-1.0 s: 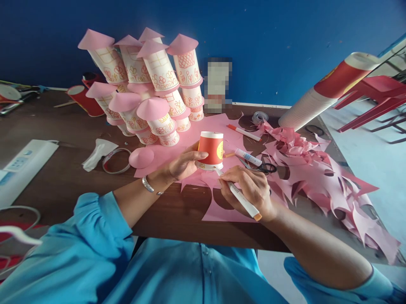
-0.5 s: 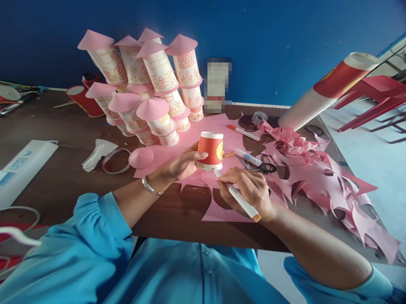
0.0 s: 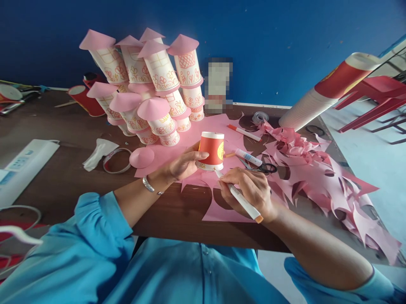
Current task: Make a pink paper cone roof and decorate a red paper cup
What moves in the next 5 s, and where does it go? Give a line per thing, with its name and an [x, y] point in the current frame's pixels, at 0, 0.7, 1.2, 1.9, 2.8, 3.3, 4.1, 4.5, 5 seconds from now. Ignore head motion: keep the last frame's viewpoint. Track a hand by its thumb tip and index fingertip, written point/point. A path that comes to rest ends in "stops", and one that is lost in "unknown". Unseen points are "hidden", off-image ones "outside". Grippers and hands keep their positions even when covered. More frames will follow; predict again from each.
white marker with orange end: [240, 197] [240, 195] [240, 195] [240, 196] [242, 194] [246, 197] [239, 196] [241, 195] [248, 194]

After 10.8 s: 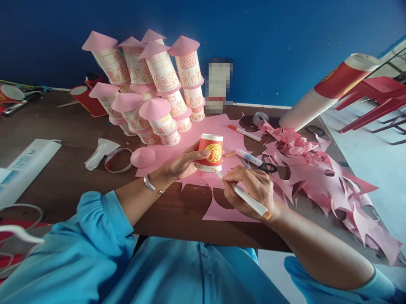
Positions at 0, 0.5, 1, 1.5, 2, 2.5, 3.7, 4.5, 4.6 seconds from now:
left hand: [209, 152]/[221, 149] [209, 152]/[222, 149] [209, 152]/[221, 150] [210, 150]/[221, 151] [208, 150]/[221, 149] [207, 150]/[220, 148] [209, 149]/[220, 151] [204, 141]/[216, 140] [206, 144]/[215, 145]

